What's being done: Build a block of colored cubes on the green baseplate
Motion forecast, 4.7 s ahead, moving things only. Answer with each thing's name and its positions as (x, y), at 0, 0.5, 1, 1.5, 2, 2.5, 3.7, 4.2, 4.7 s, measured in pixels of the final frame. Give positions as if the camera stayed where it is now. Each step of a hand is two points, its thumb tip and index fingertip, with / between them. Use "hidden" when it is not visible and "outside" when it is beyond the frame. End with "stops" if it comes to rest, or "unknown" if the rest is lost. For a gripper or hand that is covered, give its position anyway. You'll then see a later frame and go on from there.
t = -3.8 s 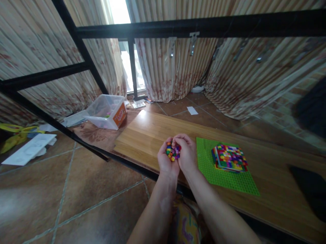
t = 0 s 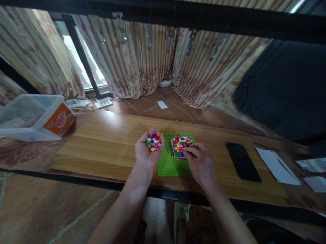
handful of small colored bricks: (154, 142) (156, 143) (161, 147) (163, 147) (155, 144) (147, 142) (148, 142) (148, 143) (157, 147)
left hand: (150, 133)/(152, 131) (152, 134)/(154, 131) (159, 136)/(161, 135) (164, 139)/(166, 138) (151, 135)/(153, 133) (143, 133)/(146, 130) (144, 133)/(146, 131) (145, 133)/(146, 131) (155, 136)/(157, 136)
right hand: (185, 150)/(182, 150) (186, 150)/(182, 152) (185, 152)/(180, 148) (165, 151)/(160, 150) (188, 148)/(183, 146) (172, 167)/(165, 166) (183, 149)/(181, 149) (183, 147)/(185, 146) (175, 152)/(173, 152)

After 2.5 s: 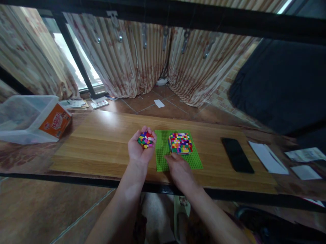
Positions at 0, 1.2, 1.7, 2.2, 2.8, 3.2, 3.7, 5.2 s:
handful of small colored bricks: (146, 140) (147, 139) (147, 140) (156, 144) (158, 144) (155, 143) (151, 142) (160, 144)
left hand: (142, 131)/(144, 128) (142, 131)/(145, 128) (143, 131)/(145, 129) (153, 134)/(156, 133) (154, 134)/(157, 134) (152, 134)/(154, 133) (148, 133)/(150, 132) (159, 136)/(163, 135)
right hand: (171, 163)/(164, 162) (181, 145)/(180, 145) (181, 144)/(183, 143) (174, 148)/(171, 148) (163, 151)/(161, 151) (176, 147)/(175, 148) (179, 146)/(176, 148) (163, 151)/(158, 144)

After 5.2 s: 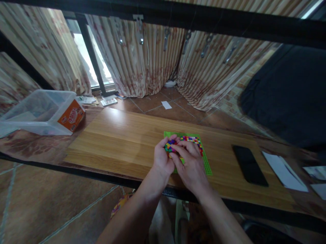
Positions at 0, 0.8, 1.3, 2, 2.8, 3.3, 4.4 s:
handful of small colored bricks: (170, 146) (169, 149) (167, 149) (161, 146) (162, 146) (166, 148) (168, 148)
left hand: (169, 138)/(174, 138) (170, 141)/(171, 142) (167, 141)/(168, 142) (158, 136)/(161, 135) (159, 136)/(162, 135) (163, 137)/(166, 136) (165, 138)/(169, 141)
right hand: (174, 153)/(169, 146) (168, 160)/(164, 164) (167, 162)/(161, 160) (190, 150)/(187, 149) (187, 149)/(186, 149) (184, 152)/(180, 150) (169, 162)/(164, 161)

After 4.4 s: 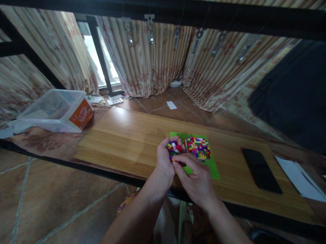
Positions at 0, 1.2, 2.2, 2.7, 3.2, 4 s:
handful of small colored bricks: (175, 148) (169, 149) (166, 146) (166, 146) (168, 148) (177, 151)
small orange brick: (174, 159) (193, 152) (190, 149) hidden hidden hidden
left hand: (172, 138)/(176, 141) (166, 139)/(169, 138) (163, 136)/(166, 136) (163, 136)/(166, 136) (164, 137)/(167, 136) (174, 139)/(179, 140)
right hand: (176, 163)/(171, 162) (194, 155)/(191, 150) (192, 151)/(189, 149) (190, 150)/(189, 150) (191, 149)/(191, 149) (186, 153)/(183, 150)

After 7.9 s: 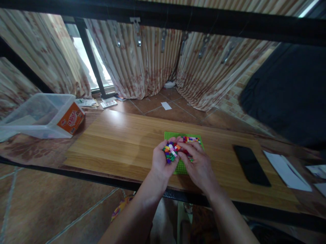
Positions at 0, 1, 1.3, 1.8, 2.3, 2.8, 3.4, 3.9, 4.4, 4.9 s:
handful of small colored bricks: (171, 151) (168, 149) (168, 150) (166, 151) (164, 154) (164, 154) (160, 151) (165, 153) (167, 153) (168, 151)
small red brick: hidden (167, 161) hidden hidden hidden (193, 148) (187, 151) hidden hidden hidden
left hand: (170, 141)/(173, 140) (168, 141)/(170, 143) (169, 143)/(171, 144) (165, 143)/(167, 144) (165, 145)/(165, 148) (162, 143)/(163, 143) (159, 140)/(160, 140) (164, 142)/(165, 142) (166, 142)/(168, 144) (168, 144)/(171, 146)
right hand: (181, 153)/(176, 144) (170, 163)/(165, 157) (168, 161)/(165, 161) (168, 162)/(163, 162) (165, 165)/(159, 165) (193, 151)/(191, 149) (189, 151)/(189, 150) (187, 151)/(187, 151) (180, 162)/(177, 158) (171, 161)/(166, 160)

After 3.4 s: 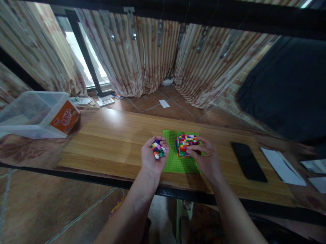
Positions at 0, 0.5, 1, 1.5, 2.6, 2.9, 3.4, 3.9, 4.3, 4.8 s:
handful of small colored bricks: (158, 150) (163, 152) (166, 152) (167, 150) (164, 153) (163, 151) (164, 152) (168, 152) (168, 149) (171, 153)
small white brick: (157, 157) (163, 158) (164, 158) (166, 158) (192, 147) (189, 150) hidden hidden hidden hidden
small orange brick: hidden hidden hidden hidden (162, 158) (161, 156) (162, 157) (166, 156) (167, 157) (179, 151)
left hand: (157, 139)/(158, 139) (162, 140)/(163, 141) (164, 140)/(166, 142) (167, 142)/(169, 144) (163, 141)/(164, 142) (162, 140)/(163, 141) (163, 140)/(164, 141) (167, 141)/(169, 142) stops
right hand: (187, 149)/(188, 148) (186, 149)/(186, 149) (178, 160)/(176, 157) (169, 160)/(164, 159) (193, 151)/(190, 150) (191, 150)/(190, 150) (189, 147)/(189, 149) (188, 153)/(184, 152) (171, 160)/(165, 155) (184, 153)/(181, 151)

